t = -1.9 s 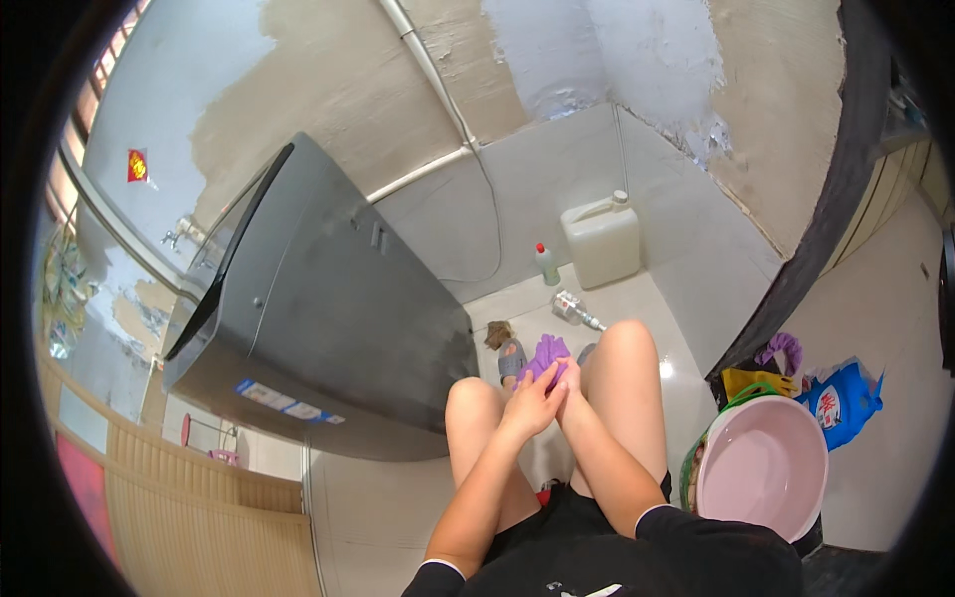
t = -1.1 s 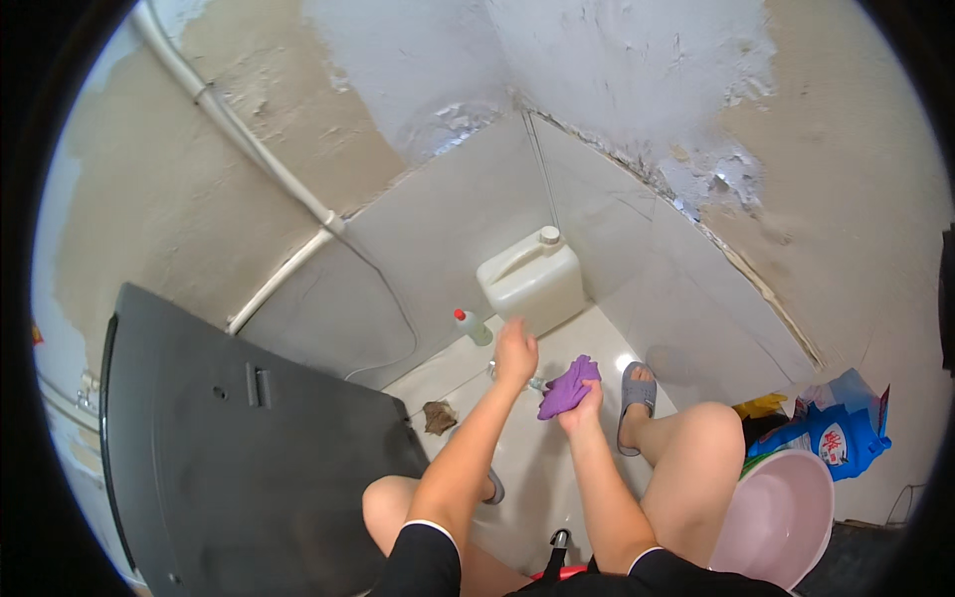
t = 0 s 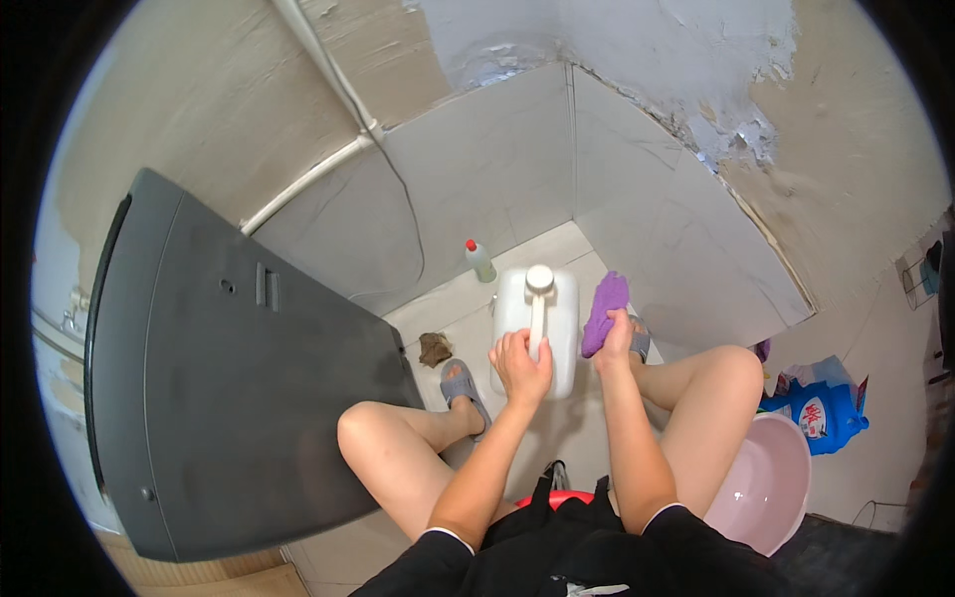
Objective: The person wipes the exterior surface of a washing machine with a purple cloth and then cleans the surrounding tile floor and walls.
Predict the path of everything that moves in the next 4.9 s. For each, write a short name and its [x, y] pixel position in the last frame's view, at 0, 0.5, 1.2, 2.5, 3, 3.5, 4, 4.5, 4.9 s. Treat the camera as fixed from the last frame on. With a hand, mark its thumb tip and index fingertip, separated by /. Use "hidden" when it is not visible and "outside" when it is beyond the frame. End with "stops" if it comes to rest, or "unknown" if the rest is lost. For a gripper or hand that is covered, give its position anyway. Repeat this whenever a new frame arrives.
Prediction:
purple cloth: [604, 310] [555, 310] [580, 374] [529, 336] [579, 390] [542, 340] [549, 326] [612, 306] [545, 309]
white plastic jerrycan: [536, 328] [545, 367] [559, 366] [536, 392] [536, 381] [541, 391] [544, 385] [522, 342] [548, 337]
left hand: [545, 342]/[533, 337] [545, 378]/[538, 365] [556, 370]/[549, 356] [531, 376]/[510, 355] [528, 373]/[506, 355] [518, 382]/[497, 364] [548, 377]/[529, 374] [520, 359]/[517, 351] [504, 394]/[470, 404]
right hand: [609, 312]/[601, 303] [559, 329]/[565, 309] [577, 418]/[576, 404] [539, 354]/[531, 336] [592, 410]/[581, 401] [513, 356]/[508, 340] [519, 297]/[529, 308] [599, 324]/[619, 288] [550, 326]/[540, 295]

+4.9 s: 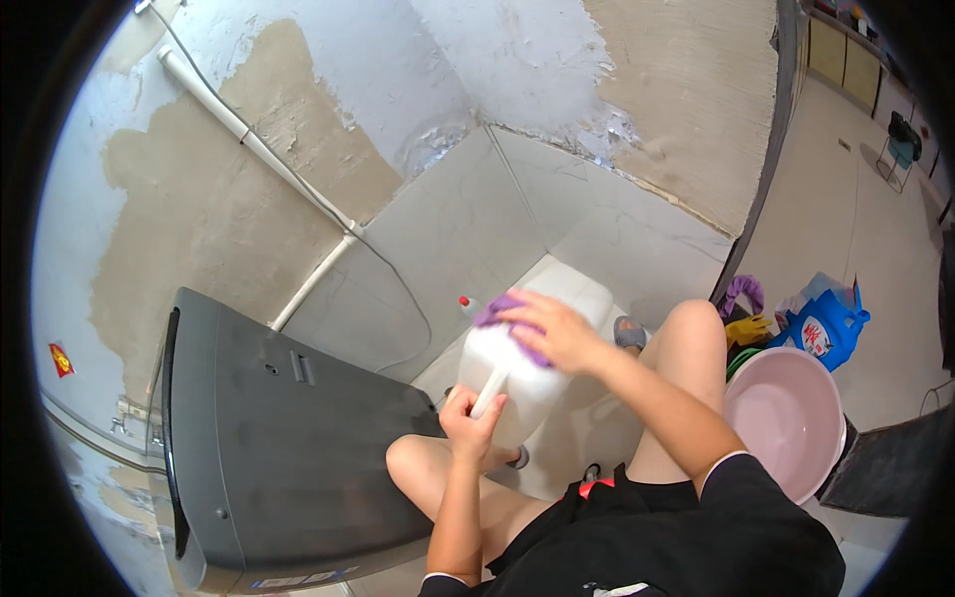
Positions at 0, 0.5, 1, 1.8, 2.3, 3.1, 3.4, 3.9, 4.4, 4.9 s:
purple cloth: [512, 321] [552, 314] [568, 277] [558, 290] [576, 285] [552, 390] [555, 376] [533, 367] [528, 341] [501, 390]
white plastic jerrycan: [531, 346] [548, 369] [542, 386] [522, 365] [506, 354] [521, 337] [526, 348] [526, 406] [544, 399] [541, 371]
left hand: [503, 397]/[479, 412] [512, 409]/[499, 421] [483, 430]/[481, 425] [469, 428]/[464, 417] [464, 437]/[457, 424] [484, 398]/[484, 396] [492, 379]/[490, 386] [530, 403]/[500, 395] [414, 437]/[451, 438] [407, 426]/[442, 414]
right hand: [518, 332]/[506, 312] [548, 341]/[535, 326] [584, 310]/[571, 273] [565, 321]/[551, 294] [586, 300]/[579, 283] [549, 440]/[533, 422] [553, 436]/[552, 408] [545, 419]/[535, 385] [551, 367]/[539, 343] [523, 421]/[514, 405]

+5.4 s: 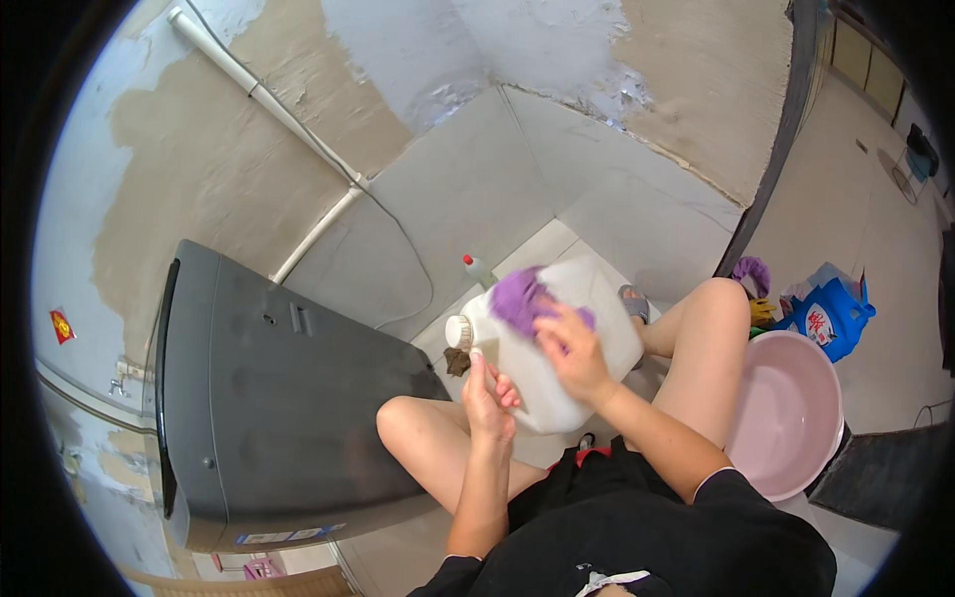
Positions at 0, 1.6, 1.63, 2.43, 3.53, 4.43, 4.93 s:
purple cloth: [528, 301] [581, 347] [582, 347] [565, 288] [519, 296] [528, 268] [548, 242]
white plastic jerrycan: [549, 346] [455, 308] stops
clear pump bottle: [523, 292] [523, 292] [523, 292] [523, 292] [486, 290] [492, 296] [492, 296]
left hand: [466, 355]/[491, 371] [422, 298]/[427, 303] [422, 299]/[427, 305] [537, 326]/[530, 324] [483, 299]/[489, 302] [561, 353]/[544, 322] [560, 354]/[541, 323]
right hand: [547, 330]/[545, 317] [573, 340]/[586, 333] [573, 340]/[586, 333] [565, 294]/[569, 285] [520, 292]/[517, 286] [534, 283]/[527, 269] [550, 254]/[545, 242]

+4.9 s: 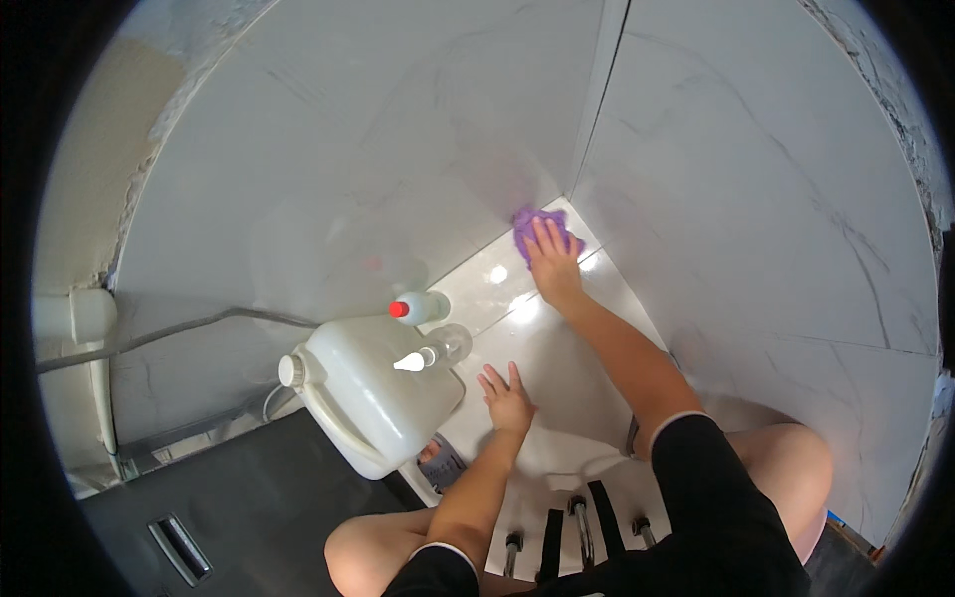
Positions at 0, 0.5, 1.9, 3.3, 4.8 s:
purple cloth: [543, 234] [562, 265] [555, 349] [608, 319] [558, 373]
right hand: [543, 257]/[538, 234] [555, 281]/[552, 271] [578, 369]/[575, 353] [606, 346]/[610, 325] [563, 391]/[558, 375]

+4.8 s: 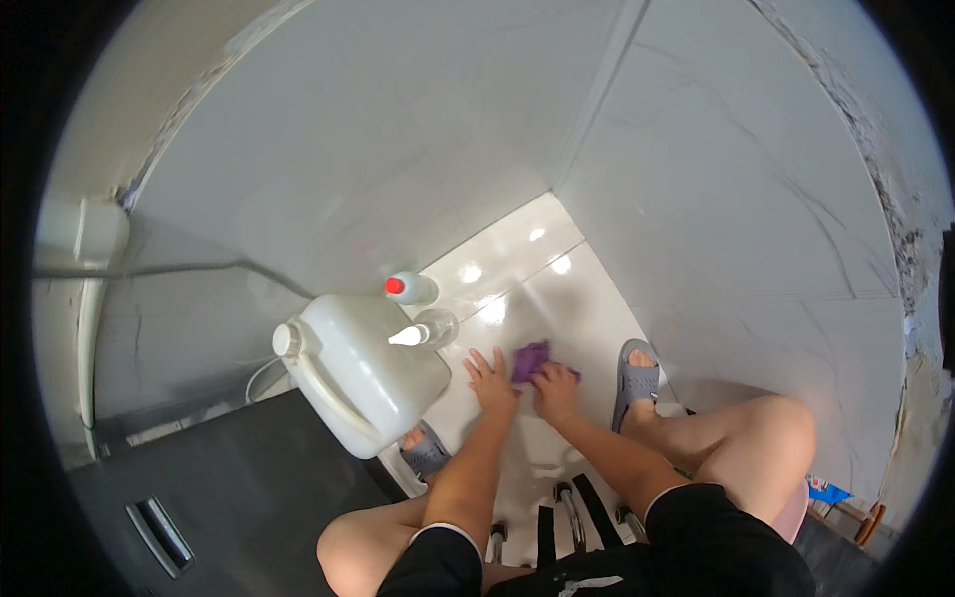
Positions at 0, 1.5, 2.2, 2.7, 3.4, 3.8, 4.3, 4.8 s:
purple cloth: [537, 363] [577, 340] [603, 293] [508, 445] [524, 441] [529, 435] [596, 367] [619, 307]
white plastic jerrycan: [364, 370] [364, 370] [364, 370] [364, 370] [364, 362] [440, 432] [537, 301] [583, 238]
left hand: [518, 394]/[494, 349] [483, 427]/[465, 401] [481, 430]/[465, 400] [465, 417]/[449, 402] [375, 383]/[347, 386] [413, 446]/[400, 452] [542, 352]/[515, 354] [517, 338]/[501, 327]
right hand: [542, 381]/[537, 364] [576, 370]/[571, 349] [598, 322]/[598, 293] [524, 457]/[512, 441] [531, 442]/[533, 419] [536, 436]/[541, 413] [596, 371]/[605, 344] [608, 317]/[620, 293]

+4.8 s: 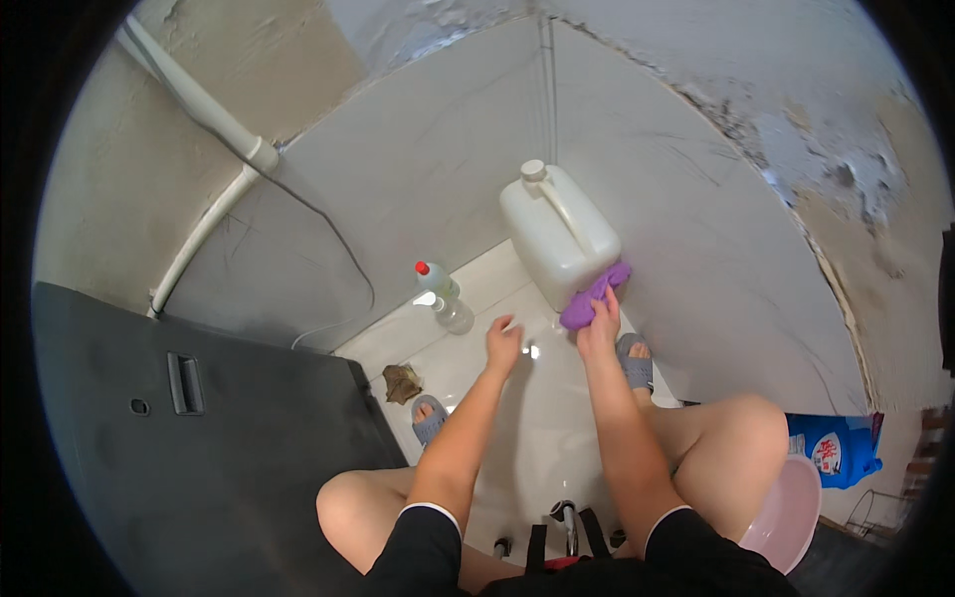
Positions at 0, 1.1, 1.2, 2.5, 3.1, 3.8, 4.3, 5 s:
purple cloth: [594, 296] [536, 348] [530, 349] [501, 331] [456, 359] [499, 360] [445, 369] [377, 344]
left hand: [511, 327]/[499, 321] [481, 314]/[459, 313] [453, 321]/[430, 324] [473, 356]/[449, 345] [496, 403]/[457, 385] [488, 369]/[488, 343] [446, 379]/[434, 361] [387, 350]/[382, 340]
right hand: [583, 302]/[596, 285] [539, 347]/[546, 333] [530, 350]/[536, 335] [504, 352]/[502, 329] [474, 381]/[454, 370] [516, 408]/[516, 386] [494, 390]/[490, 376] [479, 377]/[471, 376]

